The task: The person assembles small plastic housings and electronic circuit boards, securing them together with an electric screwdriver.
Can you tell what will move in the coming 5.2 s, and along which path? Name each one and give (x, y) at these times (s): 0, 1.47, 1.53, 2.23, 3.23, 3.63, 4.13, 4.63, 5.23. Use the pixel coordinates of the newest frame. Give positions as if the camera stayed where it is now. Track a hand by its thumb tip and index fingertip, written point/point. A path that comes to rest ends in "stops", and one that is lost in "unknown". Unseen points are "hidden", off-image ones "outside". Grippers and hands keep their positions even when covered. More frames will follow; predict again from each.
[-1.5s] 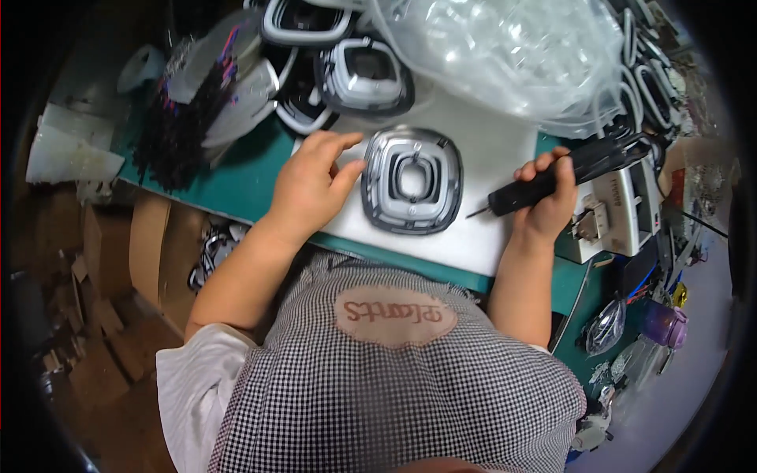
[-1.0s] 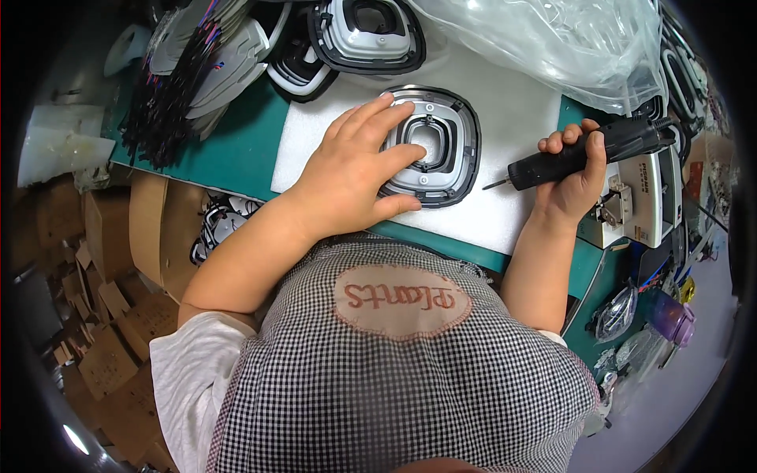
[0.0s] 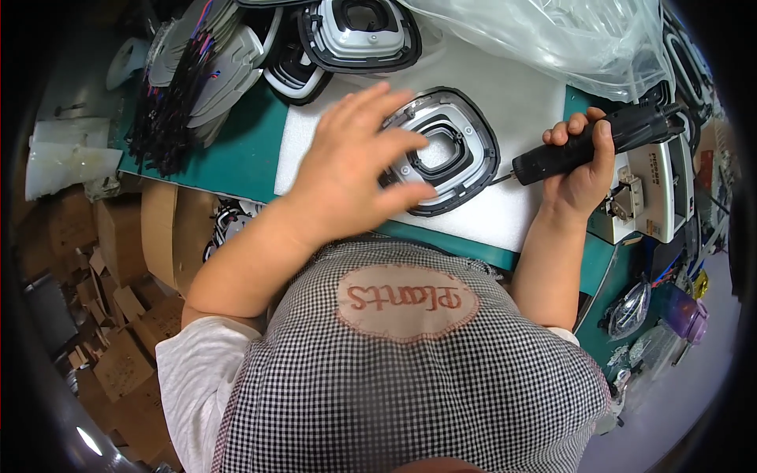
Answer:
clear plastic lens: hidden outside outside (435, 146) (441, 149) (441, 145) (444, 149) (430, 148) (430, 148)
left hand: (417, 193)/(419, 143) outside outside (421, 134)/(417, 132) (417, 216)/(447, 148) (399, 217)/(445, 155) (410, 202)/(448, 159) (274, 101)/(276, 77) unknown

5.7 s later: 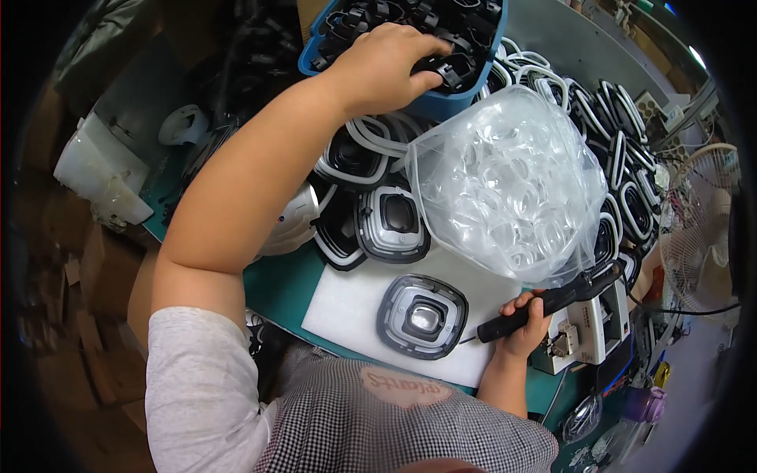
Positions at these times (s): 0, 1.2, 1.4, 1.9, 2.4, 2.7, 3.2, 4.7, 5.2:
black electric screwdriver: (546, 304) (535, 311) (534, 311) (528, 313) (514, 284) (515, 283) (517, 294) stops
black plastic retaining ring: hidden hidden (431, 318) (427, 319) (422, 314) (419, 319) (419, 308) (415, 299) (416, 290)
right hand: (540, 300)/(537, 290) (543, 298)/(537, 287) (543, 297)/(538, 287) (537, 296)/(533, 287) (498, 278)/(514, 273) (487, 283)/(539, 273) (441, 316)/(470, 286) (411, 317)/(422, 296) (415, 306)/(425, 289)

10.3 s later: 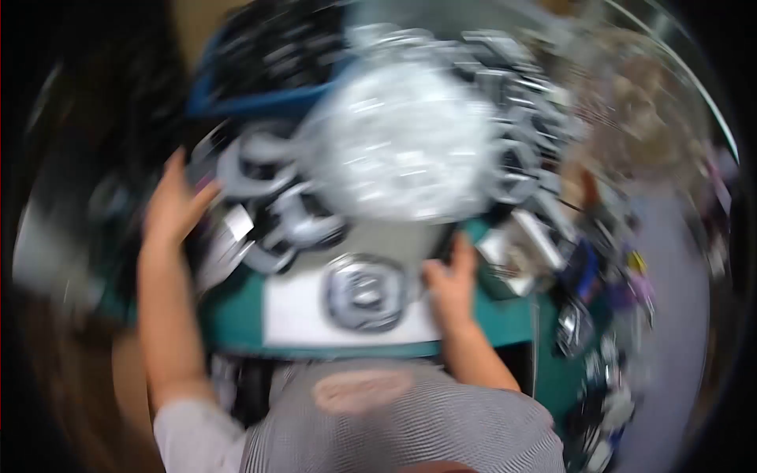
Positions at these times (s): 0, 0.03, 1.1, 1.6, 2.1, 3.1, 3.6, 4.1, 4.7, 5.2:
black electric screwdriver: (444, 246) (444, 246) (455, 231) (454, 232) (473, 236) (610, 293) (581, 293) (568, 281) (531, 277) (483, 286)
white circuit board with wires: hidden hidden hidden hidden hidden (223, 236) (262, 278) (263, 282) (330, 285) (370, 295)
right hand: (445, 261)/(468, 232) (432, 260)/(461, 232) (424, 244)/(466, 222) (424, 243)/(462, 225) (435, 246)/(466, 221) (587, 305)/(577, 249) (610, 343)/(601, 271) (599, 311)/(584, 252) (599, 314)/(553, 242) (564, 341)/(509, 254)

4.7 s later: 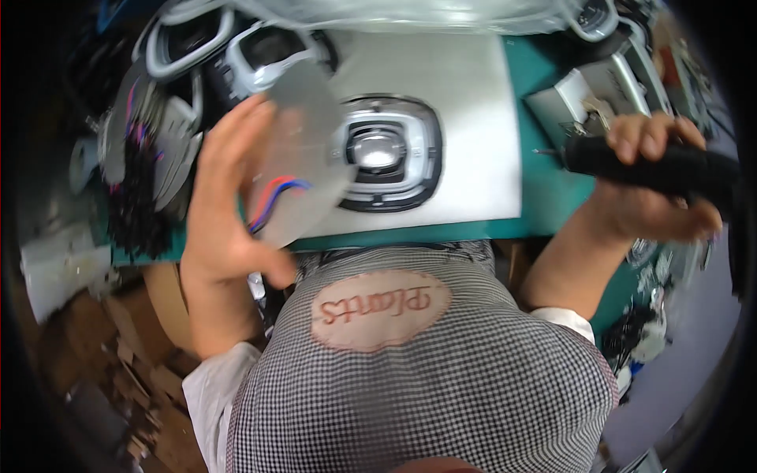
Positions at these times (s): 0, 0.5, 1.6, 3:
black electric screwdriver: (651, 169) (604, 174) (545, 129) (570, 144)
white circuit board with wires: (298, 156) (375, 156) hidden (387, 153)
left hand: (300, 288)/(263, 113) (355, 212)/(378, 105) unknown
right hand: (708, 273)/(684, 124) (681, 327)/(659, 123) (656, 285)/(579, 55) (668, 322)/(624, 90)

